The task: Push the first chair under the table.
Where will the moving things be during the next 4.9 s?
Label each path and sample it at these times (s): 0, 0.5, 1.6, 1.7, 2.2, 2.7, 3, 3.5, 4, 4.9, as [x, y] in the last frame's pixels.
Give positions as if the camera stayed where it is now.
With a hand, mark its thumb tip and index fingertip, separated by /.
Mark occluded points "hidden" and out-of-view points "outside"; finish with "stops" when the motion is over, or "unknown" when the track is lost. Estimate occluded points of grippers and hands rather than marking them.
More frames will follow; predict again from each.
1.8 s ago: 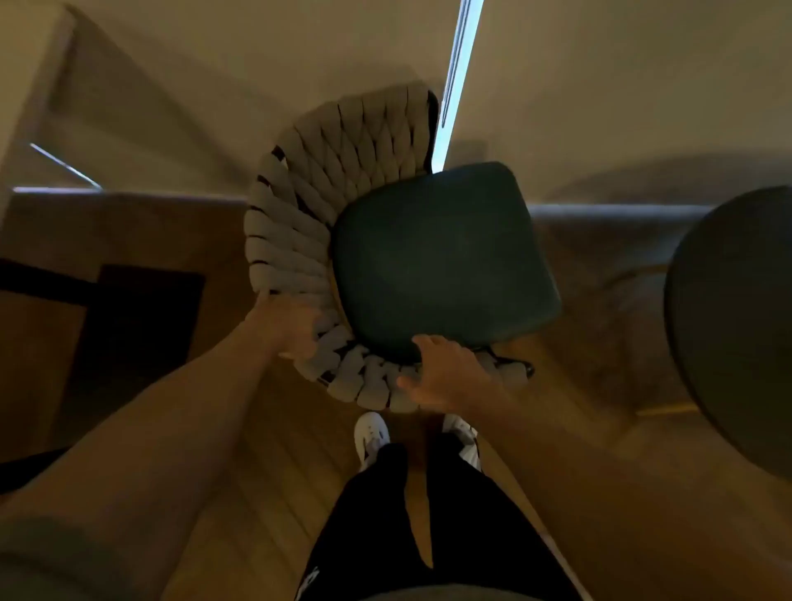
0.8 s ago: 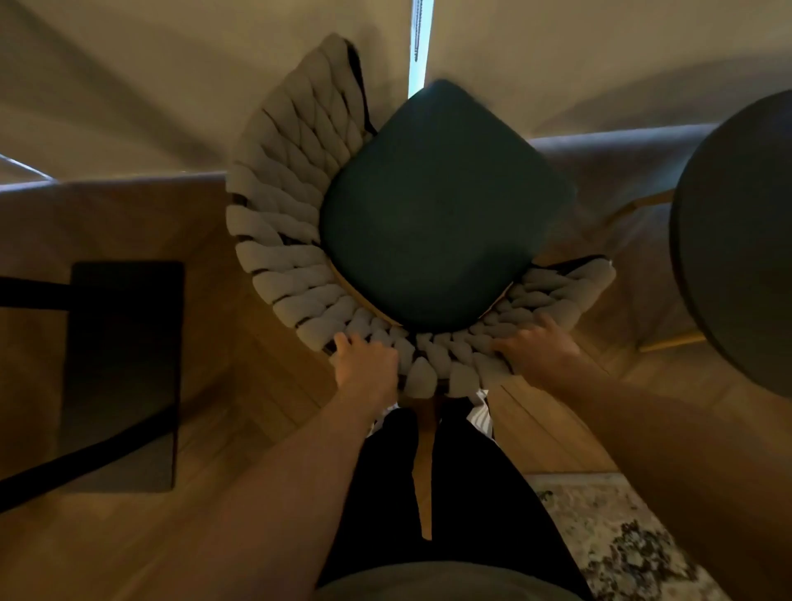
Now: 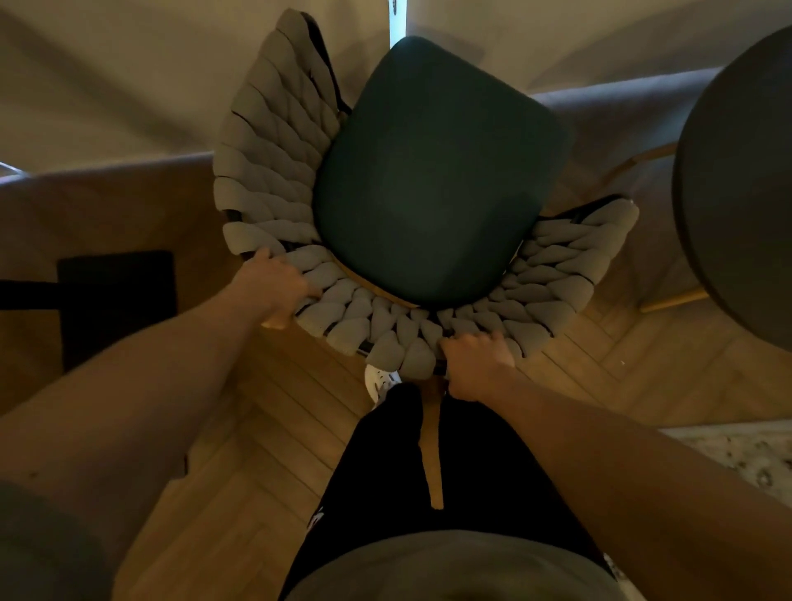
green-seat chair with woven back: [415, 204] [441, 218] [463, 258] [462, 260] [450, 254] [423, 256] [402, 255] [375, 258] [376, 243] [369, 241]
left hand: [293, 311]/[321, 293] [370, 351]/[384, 337] [415, 399]/[416, 386] [417, 403]/[417, 390] [448, 422]/[442, 399] [500, 409]/[484, 385] [511, 379]/[491, 370] [528, 330]/[504, 322] [553, 257]/[525, 256] [511, 288]/[505, 325]
right hand: [451, 381]/[447, 357] [530, 384]/[491, 344] [566, 418]/[525, 380] [566, 417]/[526, 381] [593, 388]/[545, 359] [605, 308]/[556, 305] [585, 254]/[539, 269] [540, 173]/[501, 206] [516, 105]/[489, 146] [490, 114]/[479, 108]

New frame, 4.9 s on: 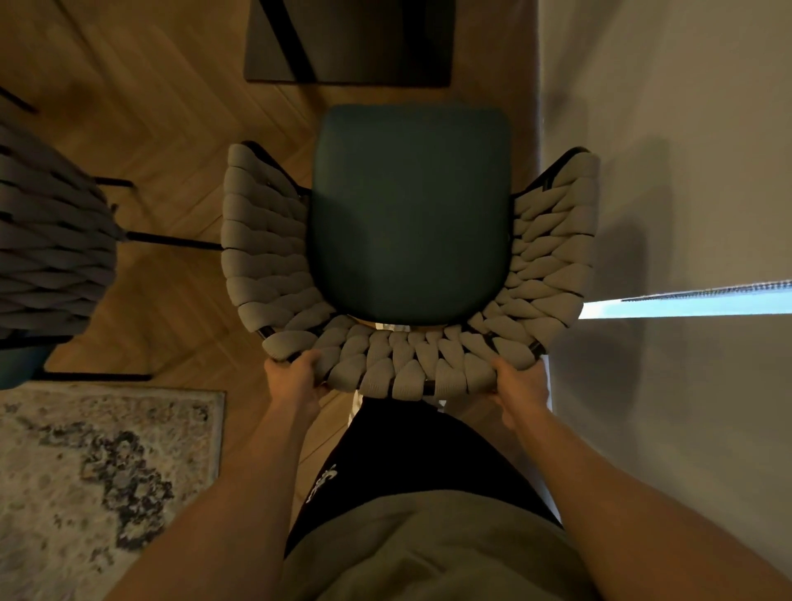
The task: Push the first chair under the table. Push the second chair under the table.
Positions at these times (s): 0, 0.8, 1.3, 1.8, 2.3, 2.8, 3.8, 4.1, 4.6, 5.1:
green-seat chair with woven back: [411, 250] [436, 94] [459, 55] [462, 59] [466, 48] outside stops
green-seat chair with woven back: [43, 254] [43, 254] [43, 254] [43, 254] [43, 254] [43, 254] [43, 254] [43, 254] [21, 238] [52, 248]
left hand: [319, 350]/[290, 344] [360, 175]/[330, 176] [387, 133]/[357, 135] [387, 133]/[358, 134] [385, 133]/[368, 147] [367, 188]/[365, 189] [171, 289]/[173, 289] [96, 278]/[100, 279] outside [20, 204]/[27, 202]
right hand: [490, 360]/[504, 355] [528, 188]/[535, 190] [550, 126]/[560, 134] [550, 154]/[558, 163] [556, 143]/[564, 156] [454, 177]/[455, 184] [195, 224]/[209, 220] [122, 227]/[137, 225] outside outside

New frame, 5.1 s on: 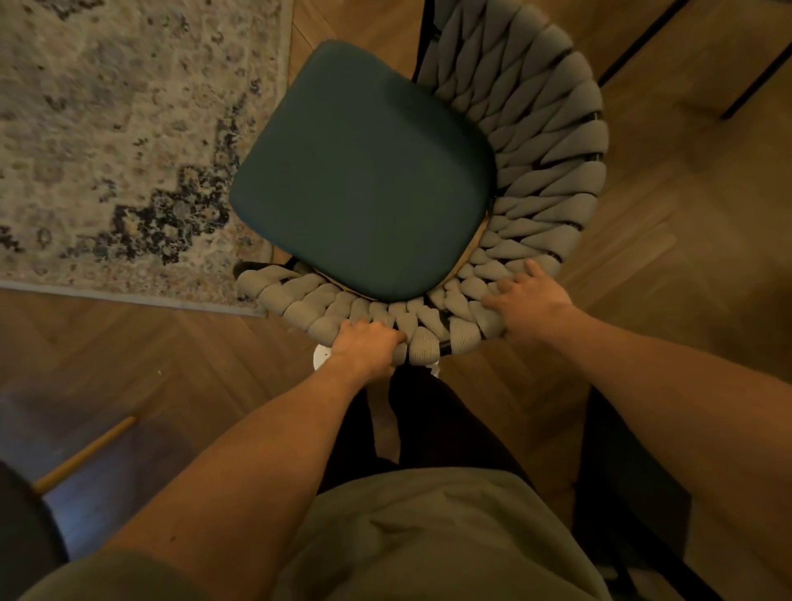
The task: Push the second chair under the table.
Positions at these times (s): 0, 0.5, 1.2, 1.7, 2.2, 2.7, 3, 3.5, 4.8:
green-seat chair with woven back: [408, 186] [399, 202] [403, 203] [403, 210] [441, 258] [449, 330] [441, 368] [434, 397] [532, 398]
left hand: [389, 364]/[400, 343] [290, 327]/[315, 323] [354, 366]/[374, 333] [299, 344]/[329, 319] [284, 319]/[325, 315] [293, 283]/[323, 305] [310, 281]/[334, 309] [313, 297]/[353, 319] [459, 349]/[468, 325]
right hand: [498, 327]/[486, 301] [395, 391]/[398, 337] [483, 333]/[463, 316] [424, 356]/[415, 339] [386, 403]/[388, 384] [310, 420]/[332, 397] [277, 415]/[310, 396] [260, 428]/[307, 422] [431, 517]/[433, 541]

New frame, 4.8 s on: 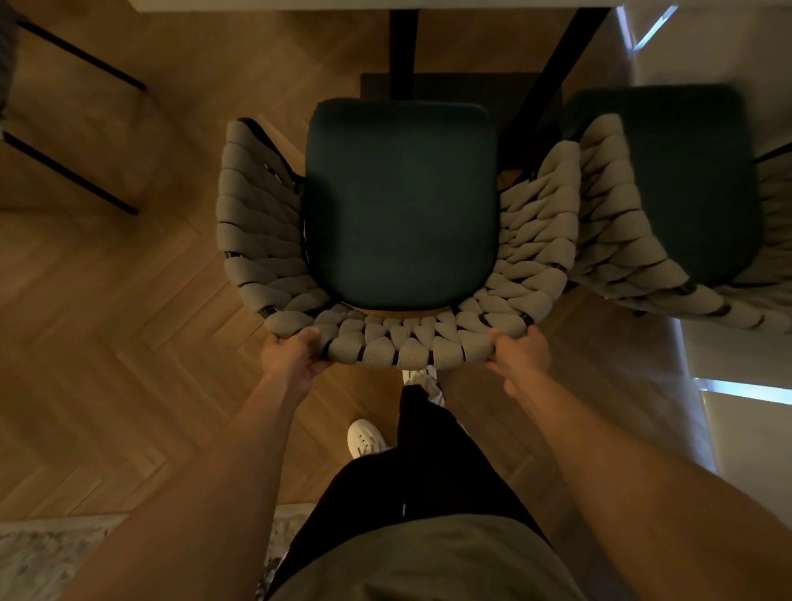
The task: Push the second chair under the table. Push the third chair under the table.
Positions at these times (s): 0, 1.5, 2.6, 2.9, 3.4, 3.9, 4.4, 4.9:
green-seat chair with woven back: [400, 235] [399, 177] [399, 177] [399, 177] [399, 177] hidden hidden hidden
gray-seat chair with woven back: [6, 62] [6, 62] [6, 62] [6, 62] [6, 62] [6, 62] outside outside
left hand: [319, 332]/[302, 324] [309, 347]/[309, 350] [5, 356]/[16, 356] outside outside outside outside outside
right hand: [490, 334]/[519, 326] [432, 344]/[442, 342] [58, 305]/[83, 296] outside/[16, 225] outside outside outside outside

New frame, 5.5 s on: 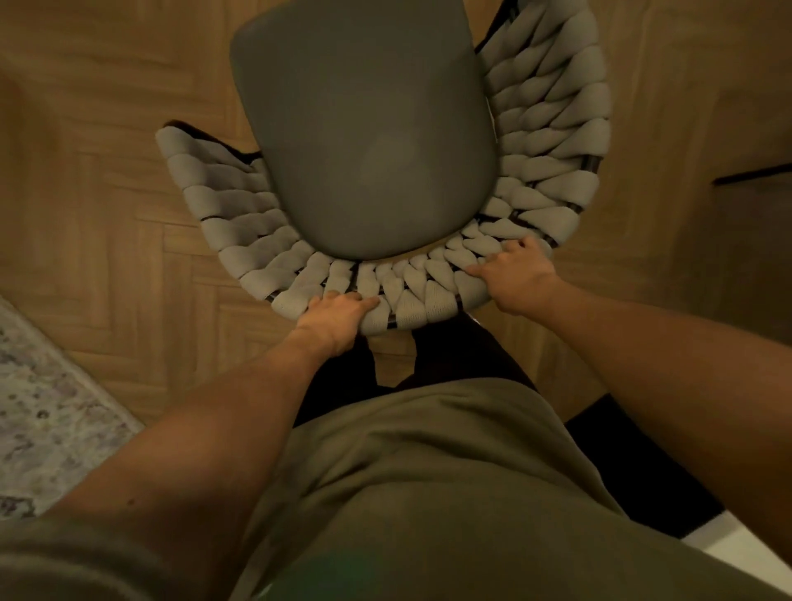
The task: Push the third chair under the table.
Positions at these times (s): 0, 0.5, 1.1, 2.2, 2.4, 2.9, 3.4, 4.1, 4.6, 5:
gray-seat chair with woven back: [386, 155] [407, 156] [440, 180] [471, 250] [466, 251] [473, 245] [465, 247] [498, 297] [542, 328] [558, 342]
left hand: [347, 331]/[376, 295] [267, 279]/[312, 271] [244, 189]/[291, 208] [400, 56]/[399, 115] [436, 39]/[419, 100] [496, 15]/[492, 78] [519, 32]/[527, 41] [569, 146]/[570, 145] [656, 205]/[651, 206] [687, 231]/[682, 229]
right hand: [491, 284]/[473, 270] [413, 326]/[409, 303] [331, 318]/[348, 292] [305, 192]/[335, 203] [315, 161]/[344, 179] [354, 89]/[382, 135] [334, 182]/[321, 200] [399, 295]/[382, 313] [477, 342]/[452, 361] [506, 360]/[483, 376]

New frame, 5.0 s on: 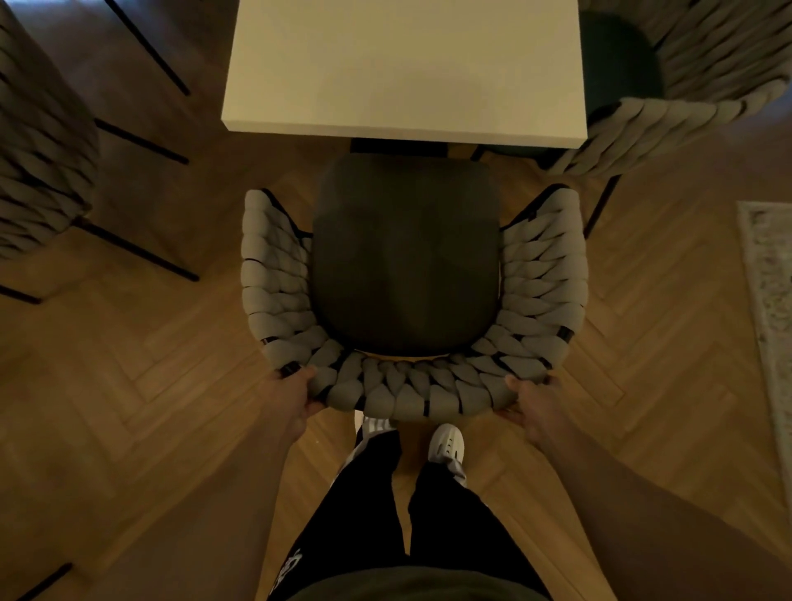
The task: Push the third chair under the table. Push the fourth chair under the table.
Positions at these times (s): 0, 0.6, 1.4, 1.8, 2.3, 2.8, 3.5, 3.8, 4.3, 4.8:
gray-seat chair with woven back: [408, 285] [408, 277] [420, 247] [420, 247] [420, 247] [420, 247] [420, 247] hidden hidden hidden
gray-seat chair with woven back: [37, 142] [37, 142] [37, 142] [37, 142] [37, 142] [37, 142] [37, 142] [37, 142] outside outside
left hand: [315, 366]/[309, 361] [313, 364]/[307, 361] [322, 447]/[317, 438] [275, 474]/[273, 469] [126, 451]/[132, 453] [28, 373]/[39, 373] outside outside outside outside
right hand: [505, 378]/[524, 371] [500, 373]/[524, 368] [408, 452]/[415, 429] [339, 457]/[344, 425] [183, 421]/[201, 397] [84, 343]/[105, 329] outside/[8, 206] outside outside [13, 44]/[14, 66]

